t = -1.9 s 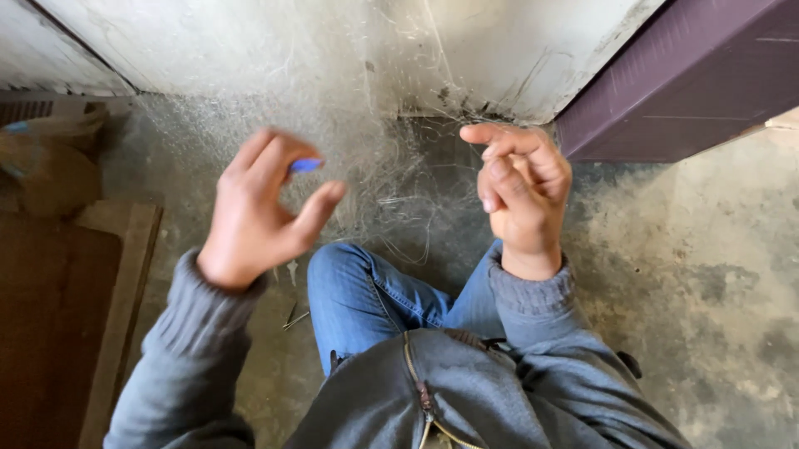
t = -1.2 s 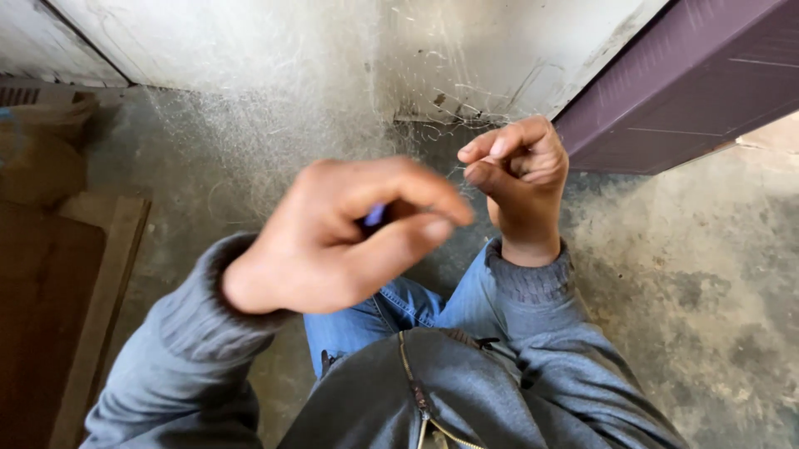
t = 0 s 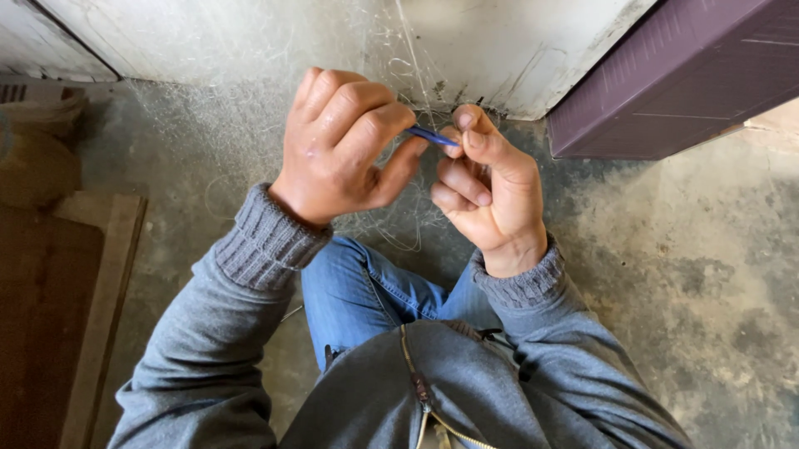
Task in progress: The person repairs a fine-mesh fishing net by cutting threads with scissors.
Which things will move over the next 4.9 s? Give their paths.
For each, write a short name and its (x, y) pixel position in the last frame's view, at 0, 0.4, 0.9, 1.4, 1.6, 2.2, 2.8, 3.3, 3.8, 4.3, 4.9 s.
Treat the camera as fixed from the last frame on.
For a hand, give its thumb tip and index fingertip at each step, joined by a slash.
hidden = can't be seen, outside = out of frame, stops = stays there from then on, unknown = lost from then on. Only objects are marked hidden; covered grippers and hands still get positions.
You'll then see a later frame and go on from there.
blue netting needle: (424, 135) (435, 150) (357, 120) (320, 104) (334, 120) (319, 207) (217, 96) hidden hidden hidden (218, 229)
translucent fine-mesh fishing net: (275, 100) (284, 103) (249, 89) (346, 149) (352, 152) (291, 123) (322, 133) (326, 138) (323, 143) (325, 142) (297, 128)
left hand: (420, 130)/(404, 117) (428, 149)/(418, 127) (372, 127)/(381, 106) (354, 105)/(340, 69) (336, 123)/(325, 98) (329, 212)/(364, 209) (271, 102)/(288, 95) (260, 65)/(233, 118) (262, 70)/(232, 124) (274, 65)/(238, 109) (278, 249)/(294, 250)
right hand: (466, 137)/(472, 127) (461, 132)/(468, 122) (499, 108)/(505, 108) (517, 112)/(526, 111) (521, 116)/(528, 112) (538, 124)/(538, 119) (536, 132)/(541, 128) (502, 156)/(525, 154) (523, 167)/(521, 169) (540, 184)/(538, 178) (557, 177)/(551, 170)

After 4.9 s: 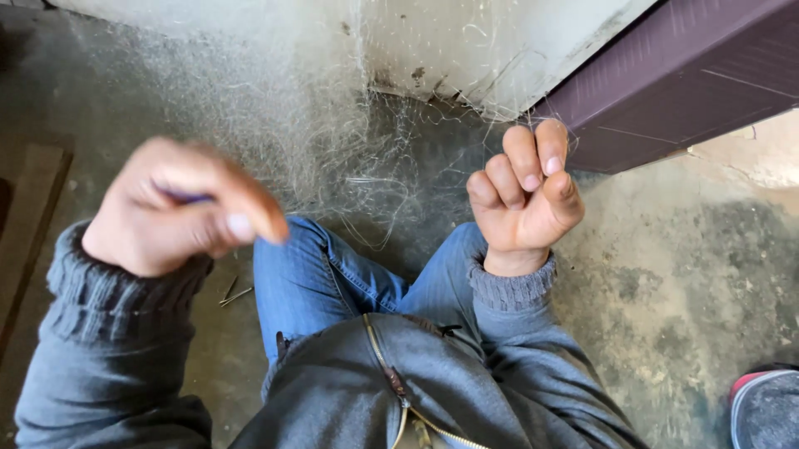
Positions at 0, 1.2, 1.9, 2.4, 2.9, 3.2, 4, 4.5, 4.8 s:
blue netting needle: (187, 197) (211, 103) (418, 197) (447, 148) (488, 180) (434, 344) (279, 253) (232, 247) (458, 329)
translucent fine-mesh fishing net: (287, 94) (316, 91) (294, 101) (288, 99) (288, 104) (281, 104) (285, 114) stops
left hand: (257, 227)/(275, 230) (273, 137)/(286, 125) (436, 211)/(447, 179) (448, 156)/(455, 138) (467, 192)/(480, 144) (463, 309)/(458, 319) (315, 273)/(330, 269) (295, 275)/(311, 267) (446, 353)/(484, 309)
right hand: (559, 182)/(549, 174) (552, 186)/(545, 181) (556, 188)/(526, 182) (591, 203)/(512, 193) (590, 162)/(516, 197) (565, 162)/(509, 195) (588, 162)/(539, 185) (526, 174)/(528, 182) (476, 170)/(509, 177)

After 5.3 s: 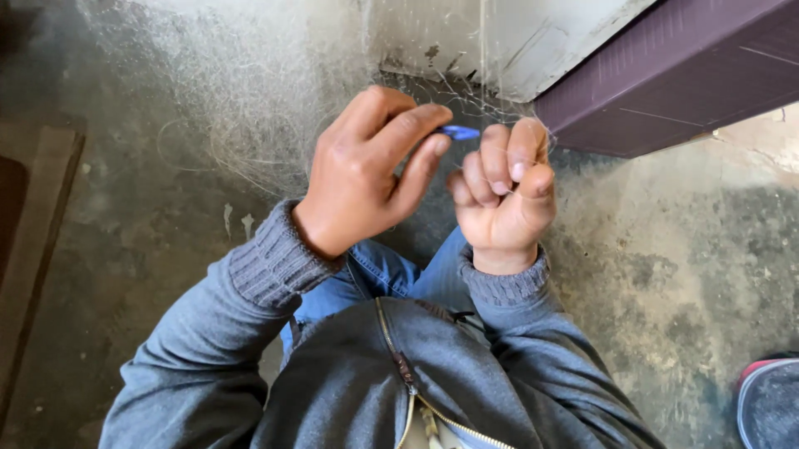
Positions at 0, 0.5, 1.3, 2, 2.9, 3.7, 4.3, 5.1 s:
blue netting needle: (454, 131) (500, 175) (335, 225) (264, 150) (407, 45) (494, 45) (508, 59) (461, 41)
translucent fine-mesh fishing net: (281, 81) (282, 83) (288, 83) (286, 68) (268, 69) (280, 73) (281, 74) (266, 71)
left hand: (439, 137)/(443, 109) (476, 161)/(481, 143) (365, 249)/(388, 241) (309, 174)/(337, 141) (456, 44)/(457, 58) (472, 59)/(484, 52) (492, 67)/(505, 67) (480, 17)/outside
right hand: (542, 178)/(518, 176) (555, 126)/(504, 173) (585, 141)/(560, 156) (528, 147)/(546, 142) (549, 142)/(572, 147) (570, 184)/(581, 169) (587, 181)/(584, 172) (580, 187)/(573, 176)

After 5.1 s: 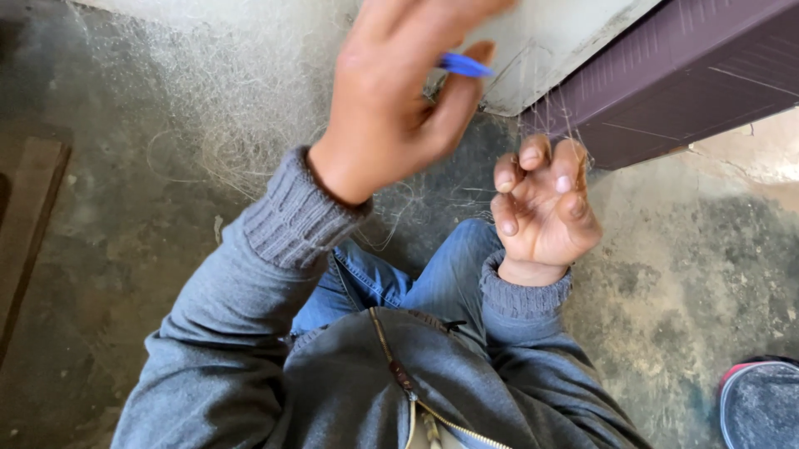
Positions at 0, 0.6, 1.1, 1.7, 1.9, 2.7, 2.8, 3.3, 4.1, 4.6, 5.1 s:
blue netting needle: (457, 64) (482, 111) (472, 87) (471, 64) (510, 129) (400, 329) (373, 340) (300, 366) (440, 134) (470, 126) (509, 167)
translucent fine-mesh fishing net: (268, 87) (267, 90) (258, 92) (255, 97) (253, 76) (301, 94) (300, 95) (311, 87) (279, 104) (288, 100) (291, 96)
left hand: (475, 42)/(503, 5) (496, 55)/(493, 59) (480, 81)/(464, 34) (483, 61)/(492, 40) (524, 112)/(475, 102) (428, 342)/(421, 341) (386, 344)/(388, 324) (330, 324)/(354, 304) (427, 154)/(445, 130) (440, 138)/(463, 118) (488, 163)/(498, 141)
right hand: (569, 199)/(562, 189) (597, 202)/(588, 193) (605, 209)/(596, 197) (612, 215)/(603, 206) (615, 213)/(606, 204) (583, 183)/(584, 174) (576, 177)/(582, 169) (536, 175)/(563, 166) (510, 181)/(521, 164) (515, 188)/(518, 172) (528, 143)/(501, 161)

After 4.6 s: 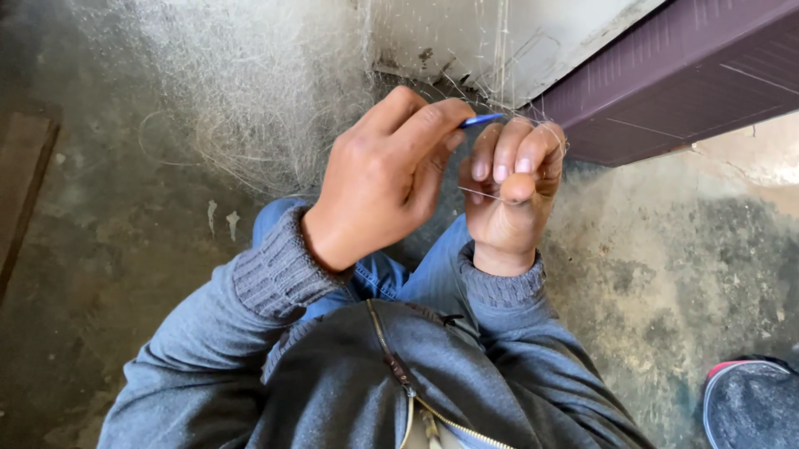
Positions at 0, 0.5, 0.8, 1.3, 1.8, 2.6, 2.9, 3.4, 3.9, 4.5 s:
blue netting needle: (474, 121) (514, 167) (273, 371) (397, 225) (412, 245) (424, 254) (415, 268) (477, 266) (429, 125) (525, 126)
translucent fine-mesh fishing net: (281, 87) (285, 83) (277, 76) (273, 88) (283, 90) (282, 92) (283, 83) (283, 83) (243, 64) (270, 72)
left hand: (443, 133)/(467, 112) (492, 162)/(505, 139) (318, 335)/(298, 330) (397, 228)/(412, 207) (411, 240)/(429, 228) (417, 246)/(438, 237) (427, 269)/(443, 232) (468, 273)/(486, 226) (407, 115)/(440, 99) (478, 145)/(499, 105)
right hand: (520, 190)/(523, 171) (534, 142)/(505, 159) (530, 127)/(520, 121) (495, 155)/(469, 129) (502, 148)/(485, 143) (485, 158)/(461, 134) (469, 150)/(465, 111) (445, 143)/(462, 107) (518, 110)/(497, 124) (506, 115)/(515, 151)

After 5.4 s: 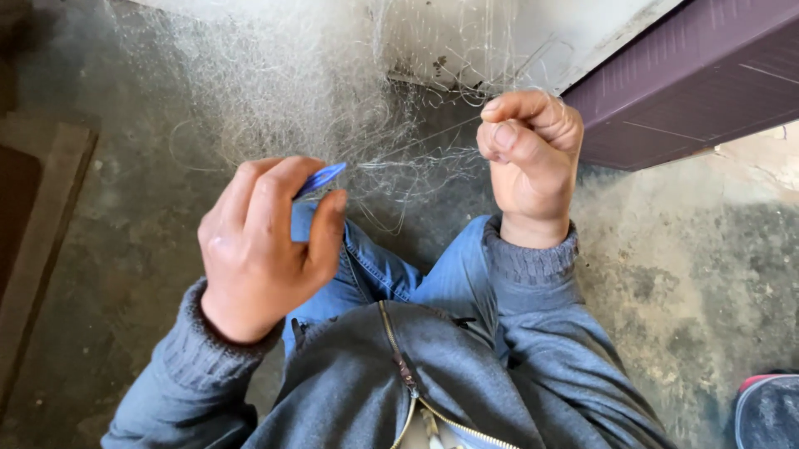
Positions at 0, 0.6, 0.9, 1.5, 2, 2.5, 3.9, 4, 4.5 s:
blue netting needle: (315, 181) (419, 289) (458, 289) (436, 115) (510, 134) (169, 408) (420, 142) (409, 147) (387, 157)
translucent fine-mesh fishing net: (300, 81) (298, 94) (301, 91) (267, 75) (284, 92) (295, 91) (300, 97) (298, 95) (286, 98)
left hand: (332, 186)/(316, 168) (401, 267)/(417, 267) (445, 274)/(462, 261) (393, 116)/(419, 94) (490, 122)/(512, 106) (204, 398)/(181, 371) (451, 154)/(453, 162) (448, 150)/(444, 156) (431, 131)/(434, 136)
right hand: (499, 128)/(488, 115) (460, 157)/(469, 142) (456, 151)/(474, 131) (509, 115)/(483, 135) (502, 123)/(515, 160) (522, 115)/(487, 108) (562, 135)/(551, 61) (545, 137)/(535, 63) (478, 149)/(461, 111)

